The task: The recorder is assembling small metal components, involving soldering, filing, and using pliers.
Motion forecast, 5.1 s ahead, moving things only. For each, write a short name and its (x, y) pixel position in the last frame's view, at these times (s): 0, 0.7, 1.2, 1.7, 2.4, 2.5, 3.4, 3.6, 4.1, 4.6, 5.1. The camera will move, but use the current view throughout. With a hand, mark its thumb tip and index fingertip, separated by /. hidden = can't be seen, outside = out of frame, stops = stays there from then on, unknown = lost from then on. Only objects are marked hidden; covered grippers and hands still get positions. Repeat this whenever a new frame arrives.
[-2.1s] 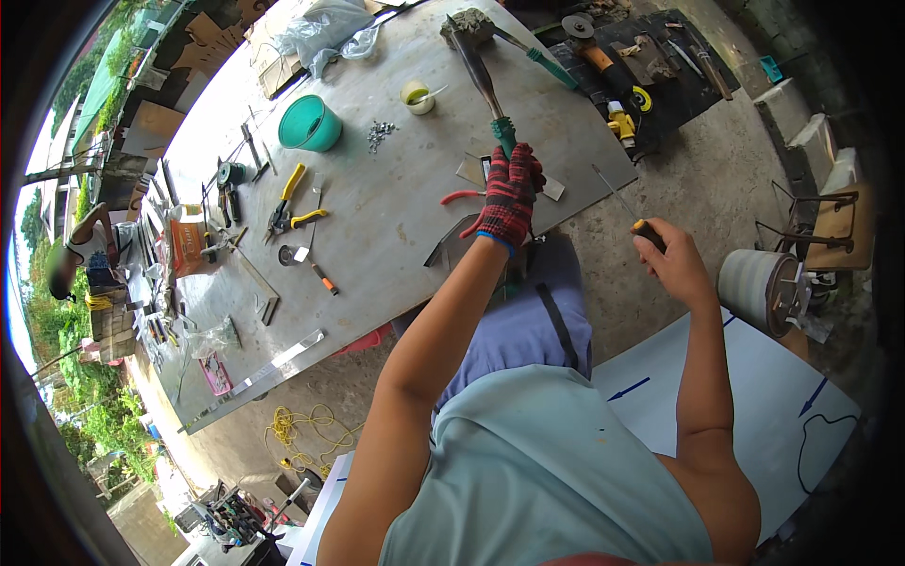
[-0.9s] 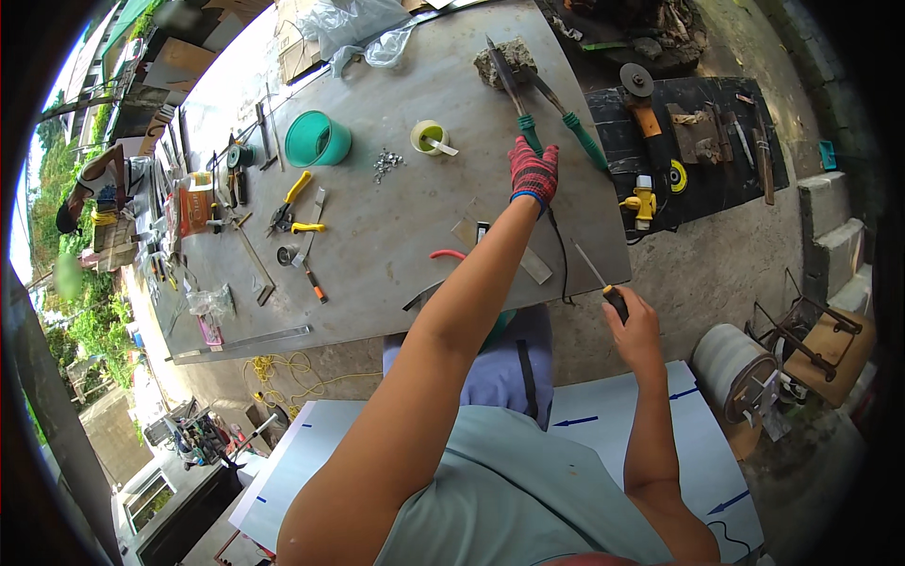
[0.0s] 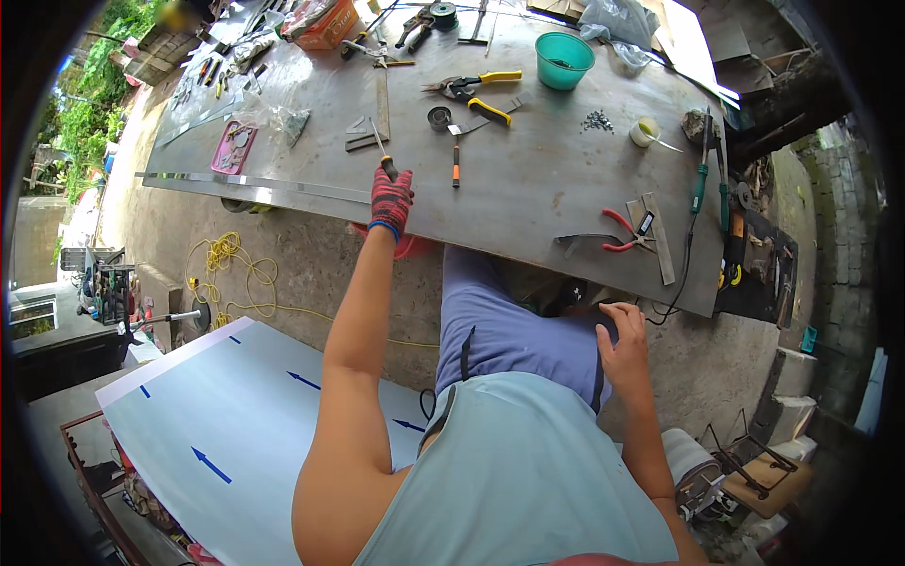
black and yellow screwdriver: (385, 156) (359, 88) stops
bent sheet-metal workpiece: (580, 242) (580, 242) (580, 242) (584, 238) (573, 243) (584, 253) (595, 288) (595, 290) (603, 295) (601, 301) (591, 303)
left hand: (407, 169)/(389, 164) (509, 246)/(503, 226) (546, 238)/(540, 211) (550, 238)/(549, 223) (526, 250)/(524, 234) (527, 258)/(530, 241) (550, 275)/(553, 255) (553, 278)/(555, 254) (558, 284)/(560, 267) (559, 289)/(557, 270) (559, 292)/(556, 269)
right hand: (600, 327)/(604, 304) (586, 362)/(584, 349) (579, 364)/(569, 355) (604, 262)/(589, 263) (628, 280)/(619, 279) (633, 285)/(625, 283) (613, 282)/(620, 280) (613, 284)/(621, 282) (613, 288)/(621, 285) (616, 299)/(625, 298) (615, 297)/(622, 294)

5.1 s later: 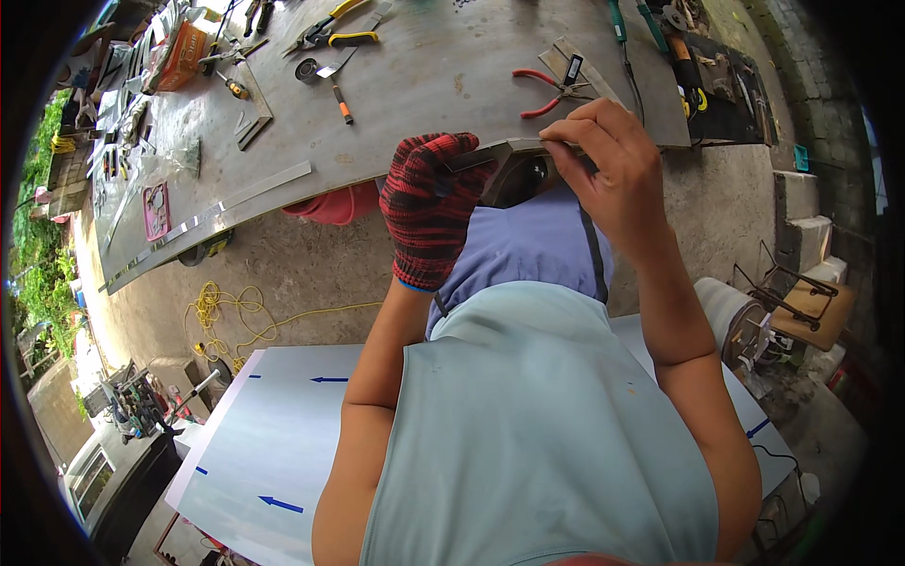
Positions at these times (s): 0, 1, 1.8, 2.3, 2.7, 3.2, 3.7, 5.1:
bent sheet-metal workpiece: (499, 153) (495, 157) (497, 170) (512, 175) (512, 176) (490, 179) (491, 181) (496, 183)
left hand: (487, 168)/(465, 142) (488, 172)/(461, 157) (501, 179)/(475, 168) (503, 194)/(500, 171) (505, 197)/(501, 173) (497, 194)/(473, 176) (506, 193)/(478, 166) (510, 195)/(483, 162)
right hand: (552, 145)/(556, 136) (558, 160)/(555, 146) (549, 176)/(545, 165) (551, 170)/(545, 157) (547, 173)/(544, 163) (523, 188)/(525, 165) (531, 197)/(526, 176) (546, 188)/(537, 170)

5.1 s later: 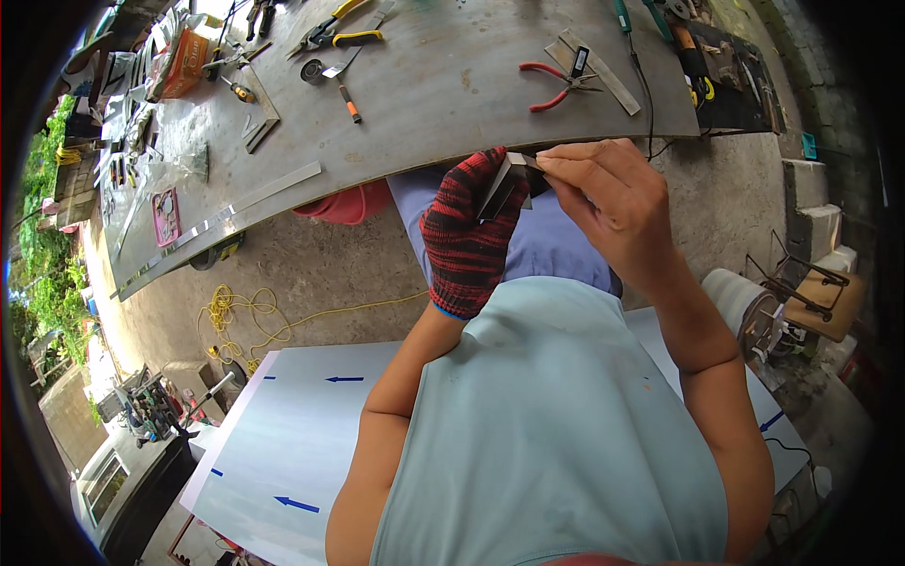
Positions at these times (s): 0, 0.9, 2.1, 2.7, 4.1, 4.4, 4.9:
bent sheet-metal workpiece: (509, 177) (508, 174) (525, 164) (521, 161) (484, 85) stops
left hand: (523, 188)/(494, 156) (525, 184)/(492, 147) (525, 197)/(494, 150) (520, 192)/(492, 150) (474, 124)/(459, 130) (426, 150)/(416, 148) (407, 118)/(397, 115)
right hand: (559, 180)/(550, 162) (553, 174)/(549, 159) (564, 164)/(559, 150) (564, 159)/(556, 147) (564, 58)/(561, 52) (514, 40)/(511, 37) (463, 2)/(463, 0)

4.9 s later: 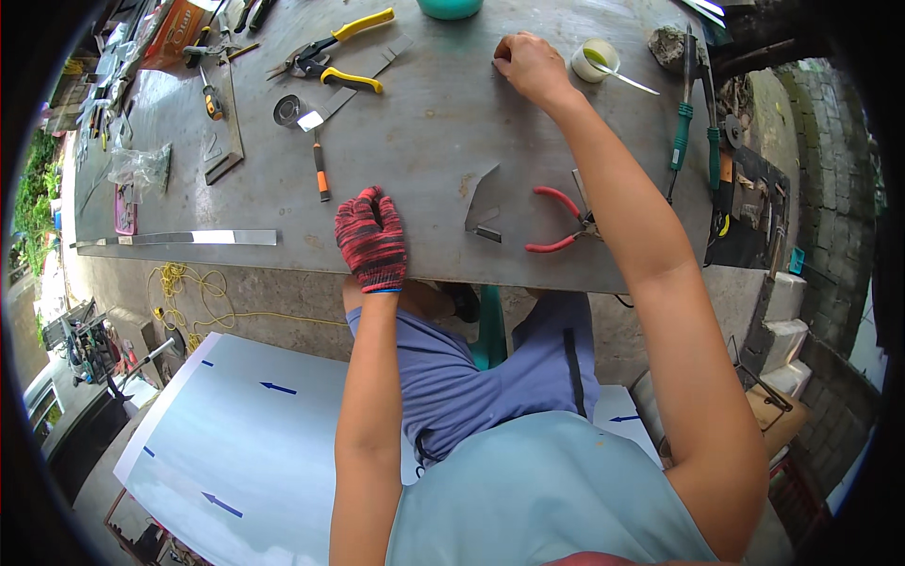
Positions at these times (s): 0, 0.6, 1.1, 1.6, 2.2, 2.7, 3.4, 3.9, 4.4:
thin metal flux applicator strip: (628, 79) (628, 79) (628, 79) (628, 79) (628, 79) (628, 76) (653, 81) (574, 197) (514, 236)
right hand: (501, 59)/(502, 55) (497, 64)/(501, 60) (500, 214)/(503, 206) (477, 228)/(479, 223) (608, 125)/(611, 119) (624, 69)/(627, 67) (663, 76)/(662, 77) (592, 182)/(589, 173) (513, 227)/(518, 216)

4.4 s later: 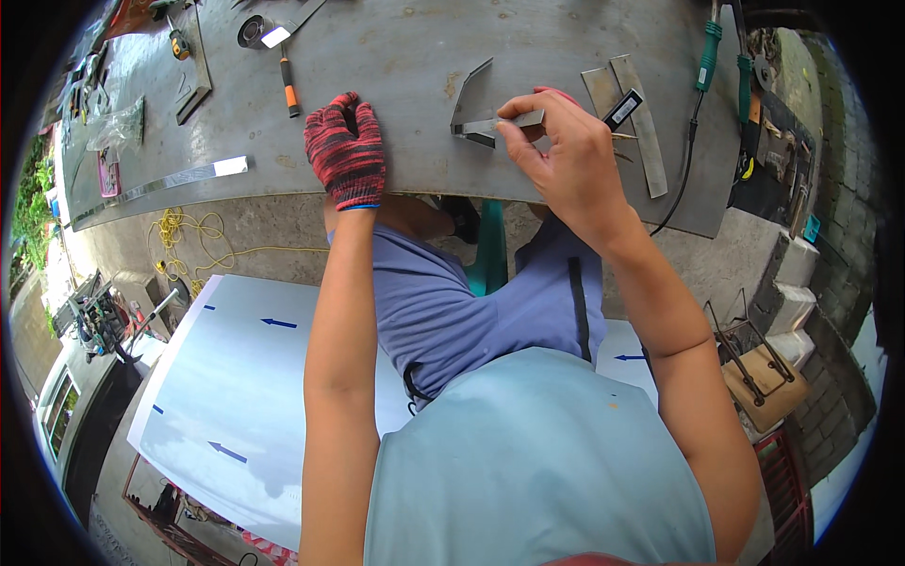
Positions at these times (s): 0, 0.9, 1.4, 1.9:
thin metal flux applicator strip: (498, 125) (472, 121) (487, 122) (486, 120)

